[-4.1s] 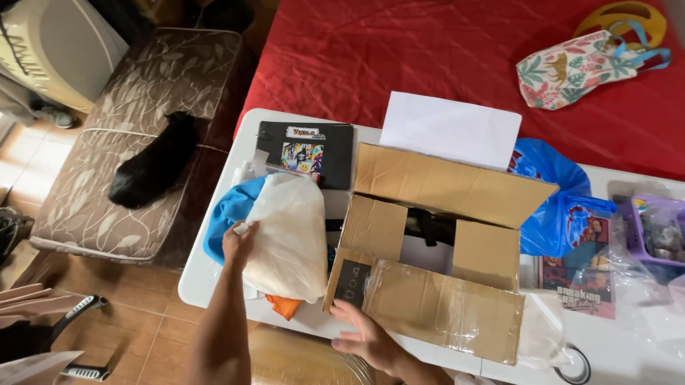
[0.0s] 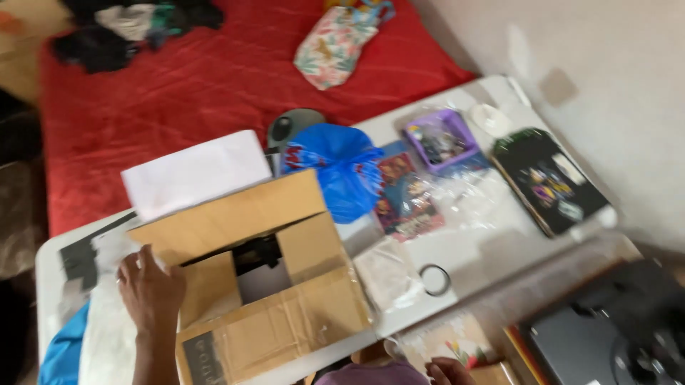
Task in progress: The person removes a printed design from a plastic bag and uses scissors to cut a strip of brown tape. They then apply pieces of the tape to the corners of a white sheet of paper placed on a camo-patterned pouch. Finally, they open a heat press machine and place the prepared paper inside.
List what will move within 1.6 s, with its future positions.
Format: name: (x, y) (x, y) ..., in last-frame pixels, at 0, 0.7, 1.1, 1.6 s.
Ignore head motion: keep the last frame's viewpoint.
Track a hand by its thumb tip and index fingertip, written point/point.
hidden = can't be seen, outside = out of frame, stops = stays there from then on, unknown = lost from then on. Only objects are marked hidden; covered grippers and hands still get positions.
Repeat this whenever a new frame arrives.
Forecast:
flat packet of clear plastic sleeves: (387, 274) (384, 273) (382, 286) (386, 293)
left hand: (168, 270)/(148, 246) (396, 270)/(371, 238) (400, 280)/(384, 244) (408, 281)/(388, 250)
right hand: (432, 367)/(431, 361) outside (408, 320)/(405, 321) (400, 298)/(391, 296)

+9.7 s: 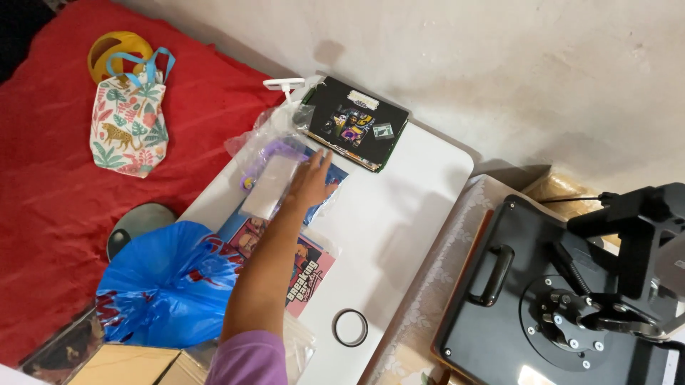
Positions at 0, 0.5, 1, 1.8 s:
thin dark tape roll: (349, 327) (350, 331) (346, 341) outside
left hand: (337, 187)/(331, 152) (363, 316)/(358, 290) (342, 350)/(346, 346) outside

